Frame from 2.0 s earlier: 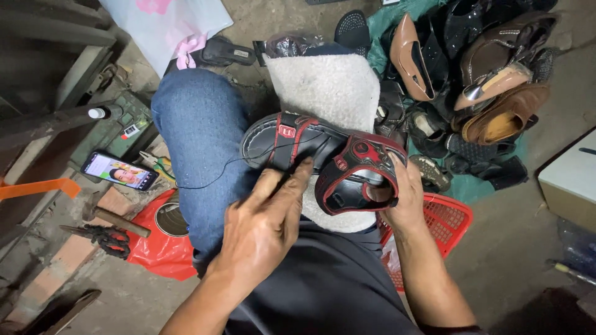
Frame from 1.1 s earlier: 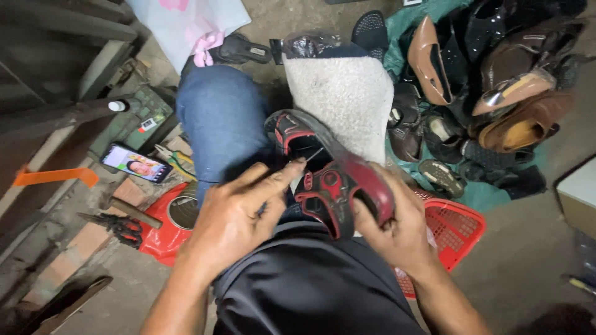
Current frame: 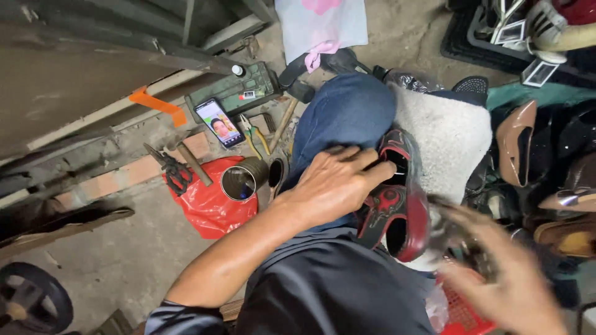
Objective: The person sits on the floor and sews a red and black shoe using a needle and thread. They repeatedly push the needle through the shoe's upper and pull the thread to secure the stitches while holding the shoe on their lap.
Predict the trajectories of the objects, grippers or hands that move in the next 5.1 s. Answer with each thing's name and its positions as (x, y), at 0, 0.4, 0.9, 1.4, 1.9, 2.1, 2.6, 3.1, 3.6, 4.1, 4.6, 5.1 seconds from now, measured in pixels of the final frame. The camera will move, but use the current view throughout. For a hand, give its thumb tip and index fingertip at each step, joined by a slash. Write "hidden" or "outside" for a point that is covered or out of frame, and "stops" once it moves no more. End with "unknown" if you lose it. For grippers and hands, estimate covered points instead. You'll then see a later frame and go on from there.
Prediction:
red and black sandal: (397, 195) (388, 196) (389, 194) (391, 193) (386, 195) (373, 197) (377, 197) (377, 197) (412, 200) (417, 202) stops
metal sewing awl needle: (399, 174) (411, 178) (408, 175) (395, 177) (382, 178) (361, 178) (332, 180) (355, 181) (382, 178) (407, 187) (400, 194) (393, 202)
black thread: hidden hidden hidden hidden (412, 182) (407, 185) (409, 205) hidden hidden hidden (331, 163) (322, 177)
left hand: (367, 189)/(387, 168) (383, 181)/(385, 174) (386, 171)/(388, 178) (381, 171)/(391, 173) (378, 182)/(362, 181) (366, 189)/(333, 184) (346, 185)/(315, 185) (357, 187)/(361, 175) (381, 193)/(387, 194) (395, 173)/(399, 164) (299, 215)/(284, 220) (300, 168)/(306, 172)
right hand: (438, 275)/(446, 217) (434, 196)/(444, 174) (419, 189)/(415, 193) (416, 192)/(416, 173) (432, 202)/(440, 164) (421, 195)/(424, 168) (432, 232)/(420, 214) (407, 287)/(405, 264) (419, 247)/(449, 201) (419, 252)/(439, 204) (432, 252)/(443, 204) (434, 247)/(434, 213)

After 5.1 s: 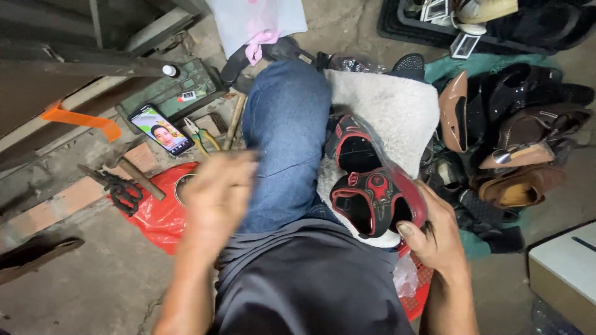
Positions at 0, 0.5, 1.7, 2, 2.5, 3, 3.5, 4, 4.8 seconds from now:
red and black sandal: (374, 179) (375, 179) (373, 182) (370, 183) (367, 179) (369, 176) (382, 177) (380, 178) (362, 185)
metal sewing awl needle: (351, 186) (346, 194) (352, 196) (352, 195) (352, 194) (357, 188) (360, 176) (386, 170) (358, 175)
black thread: (279, 170) (266, 175) (266, 175) (260, 178) (259, 179) (262, 179) (265, 179) (266, 181) hidden
left hand: (253, 164)/(260, 168) (347, 184)/(368, 173) (345, 192)/(366, 168) (342, 193)/(364, 168) (346, 191)/(364, 168) (357, 180)/(373, 163) (334, 210)/(345, 179) (353, 196)/(375, 173) (318, 193)/(345, 179)
right hand: (395, 224)/(393, 190) (392, 235)/(391, 190) (388, 186)/(391, 171) (516, 210)/(484, 244) (398, 224)/(399, 178) (427, 205)/(402, 210) (442, 194)/(410, 179) (442, 192)/(414, 198) (358, 232)/(392, 189)

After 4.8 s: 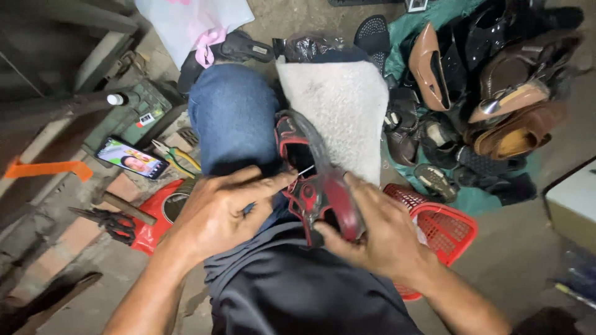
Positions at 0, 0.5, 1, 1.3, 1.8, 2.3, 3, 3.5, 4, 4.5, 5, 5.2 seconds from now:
red and black sandal: (317, 179) (310, 182) (285, 189) (290, 192) (301, 191) (294, 185) (281, 184) (330, 173) (333, 172) (328, 172) (321, 177) (320, 175)
metal sewing awl needle: (304, 171) (319, 160) (297, 169) (285, 174) (267, 182) (231, 184) (276, 162) (320, 155) (303, 168) (284, 182) (298, 206) (302, 205)
black thread: hidden hidden hidden hidden hidden (258, 178) (293, 153) (268, 163) (242, 174) (215, 185) (232, 180) (230, 180)
left hand: (265, 200)/(291, 179) (278, 184)/(302, 166) (267, 188)/(273, 173) (271, 207)/(282, 176) (279, 212)/(256, 190) (246, 198)/(218, 202) (261, 177)/(264, 174) (300, 160)/(303, 158) (113, 265)/(121, 264) (269, 177)/(274, 160) (299, 190)/(312, 174) (302, 189)/(314, 173)
right hand: (323, 228)/(349, 176) (301, 235)/(334, 173) (323, 177)/(328, 158) (343, 215)/(332, 213) (341, 188)/(330, 150) (339, 183)/(316, 184) (274, 251)/(295, 180) (343, 237)/(350, 187) (357, 234)/(363, 184) (348, 234)/(362, 193) (416, 130)/(414, 150) (455, 137)/(443, 141)

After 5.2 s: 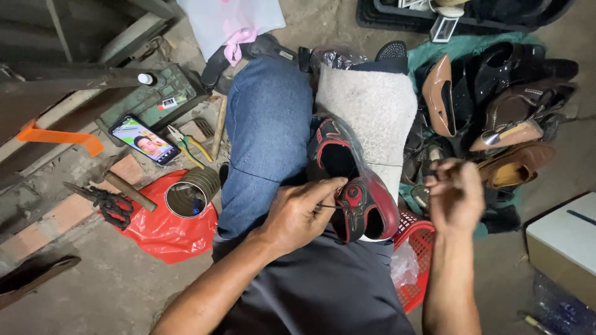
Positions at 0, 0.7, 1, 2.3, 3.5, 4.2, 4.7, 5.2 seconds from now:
red and black sandal: (352, 181) (354, 182) (356, 180) (350, 184) (349, 182) (337, 183) (327, 186) (305, 181)
metal sewing awl needle: (329, 207) (336, 209) (348, 204) (353, 193) (370, 188) (350, 187) (343, 182) (335, 177)
black thread: (255, 175) (256, 178) (254, 180) (258, 178) (264, 178) (324, 193) (369, 204) hidden
left hand: (331, 192)/(345, 178) (337, 194)/(352, 180) (348, 192)/(363, 177) (320, 227)/(336, 202) (337, 219)/(358, 192) (316, 210)/(340, 191) (317, 199)/(339, 187) (291, 180)/(302, 169)
right hand: (471, 165)/(458, 167) (375, 251)/(389, 208) (386, 218)/(399, 206) (397, 217)/(401, 186) (388, 223)/(388, 198) (355, 224)/(375, 195) (340, 231)/(368, 199) (461, 156)/(466, 180)

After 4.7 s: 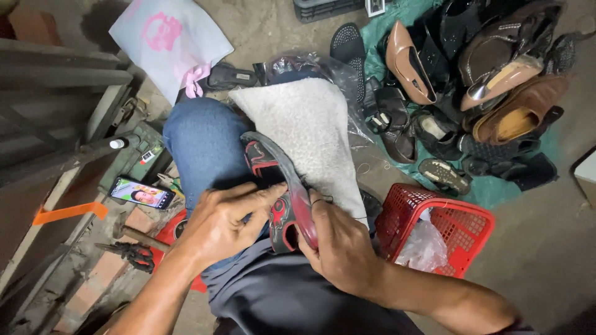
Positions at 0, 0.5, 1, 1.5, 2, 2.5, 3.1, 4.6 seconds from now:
red and black sandal: (284, 191) (260, 192) (284, 190) (322, 184) (299, 180) (299, 180) (311, 173) (337, 168)
metal sewing awl needle: (279, 187) (271, 184) (263, 182) (267, 190) (242, 189) (229, 192) (248, 189) (292, 152)
black thread: (321, 199) hidden hidden hidden hidden (250, 179) hidden (223, 203)
left hand: (263, 208)/(281, 191) (233, 197)/(241, 184) (246, 207)/(256, 184) (268, 211)/(261, 193) (253, 204)/(223, 206) (231, 195)/(226, 205) (235, 194)/(230, 201) (293, 172)/(289, 164)
right hand: (302, 231)/(314, 195) (391, 129)/(401, 153) (341, 207)/(333, 201) (332, 192)/(322, 164) (322, 186)/(317, 154) (347, 199)/(329, 199) (323, 230)/(333, 180) (366, 207)/(372, 182)

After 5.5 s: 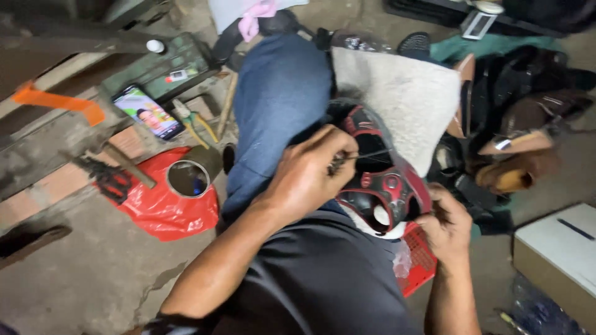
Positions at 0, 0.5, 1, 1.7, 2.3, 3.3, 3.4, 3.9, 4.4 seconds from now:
red and black sandal: (380, 169) (377, 172) (376, 171) (372, 171) (376, 171) (369, 173) (363, 173) (360, 171) (356, 178)
metal sewing awl needle: (365, 155) (367, 154) (378, 160) (373, 164) (368, 167) (345, 191) (342, 193) hidden hidden
black thread: (251, 171) (250, 172) (252, 172) (253, 173) (255, 173) (252, 164) (257, 164) (267, 165) (261, 160)
left hand: (352, 159)/(353, 155) (351, 154)/(359, 153) (341, 159)/(366, 159) (347, 166)/(363, 161) (363, 174)/(362, 173) (326, 172)/(341, 167) (330, 183)/(356, 171) (334, 187)/(355, 185) (330, 196)/(345, 189)
right hand: (416, 223)/(414, 202) (412, 225)/(412, 206) (410, 226)/(411, 203) (410, 227)/(410, 202) (412, 228)/(410, 204) (396, 242)/(407, 204) (436, 224)/(416, 200) (433, 170)/(442, 160) (414, 231)/(424, 250)

